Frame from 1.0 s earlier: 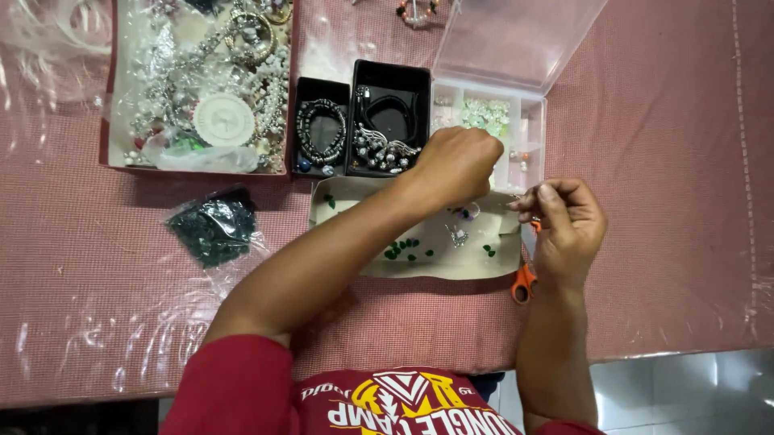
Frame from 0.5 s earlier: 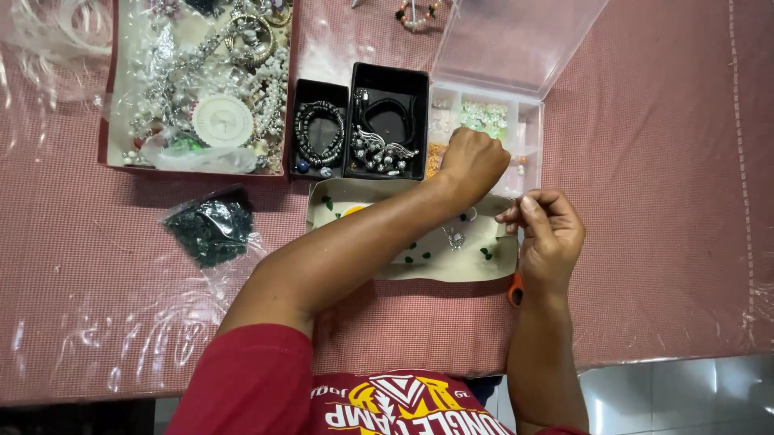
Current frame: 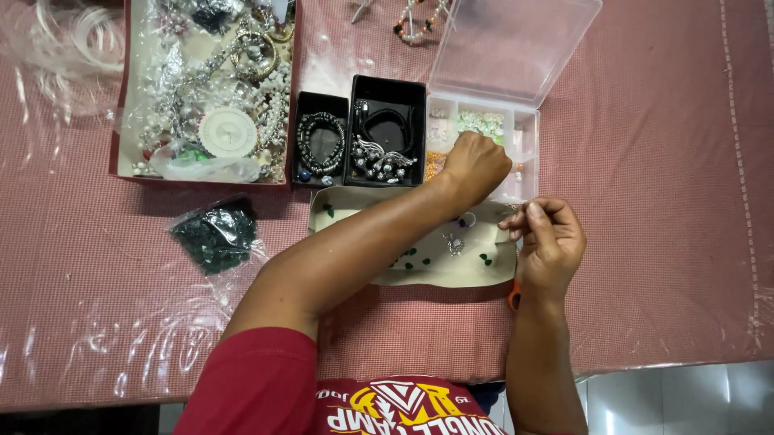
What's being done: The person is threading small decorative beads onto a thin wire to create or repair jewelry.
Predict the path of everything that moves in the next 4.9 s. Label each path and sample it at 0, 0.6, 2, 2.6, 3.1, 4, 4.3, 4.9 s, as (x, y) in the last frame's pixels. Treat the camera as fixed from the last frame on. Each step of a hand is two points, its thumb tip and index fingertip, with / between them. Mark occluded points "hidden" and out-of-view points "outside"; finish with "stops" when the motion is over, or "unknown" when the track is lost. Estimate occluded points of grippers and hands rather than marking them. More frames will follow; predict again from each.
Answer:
thin beading wire: (514, 207) (522, 206) (497, 203) (495, 204) (491, 198) (491, 197) stops
left hand: (482, 164)/(483, 174) (478, 169)/(482, 170) (471, 189)/(488, 191) (471, 188)/(487, 187) (467, 189)/(486, 190) (469, 190)/(486, 190) (469, 188)/(488, 186) (476, 187)/(495, 186)
right hand: (535, 205)/(530, 206) (541, 200)/(539, 200) (495, 205)/(502, 208) (487, 208)/(494, 210) (485, 205)/(491, 208) (487, 202)/(493, 205) (486, 195)/(492, 198) (483, 197)/(491, 202)

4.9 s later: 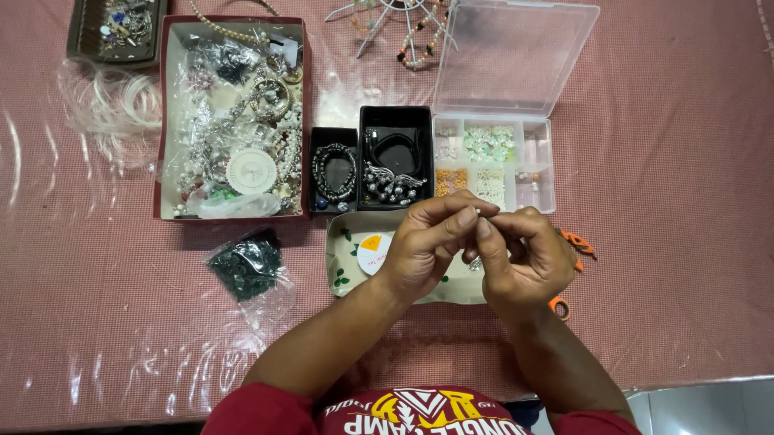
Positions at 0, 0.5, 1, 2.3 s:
thin beading wire: (483, 216) (483, 212) (490, 181) hidden
left hand: (472, 209)/(493, 206) (478, 211)/(488, 201) (491, 200)/(502, 185) (523, 194)/(539, 181)
right hand: (479, 218)/(488, 222) (471, 212)/(478, 216) (504, 203)/(505, 178) (514, 203)/(515, 211)

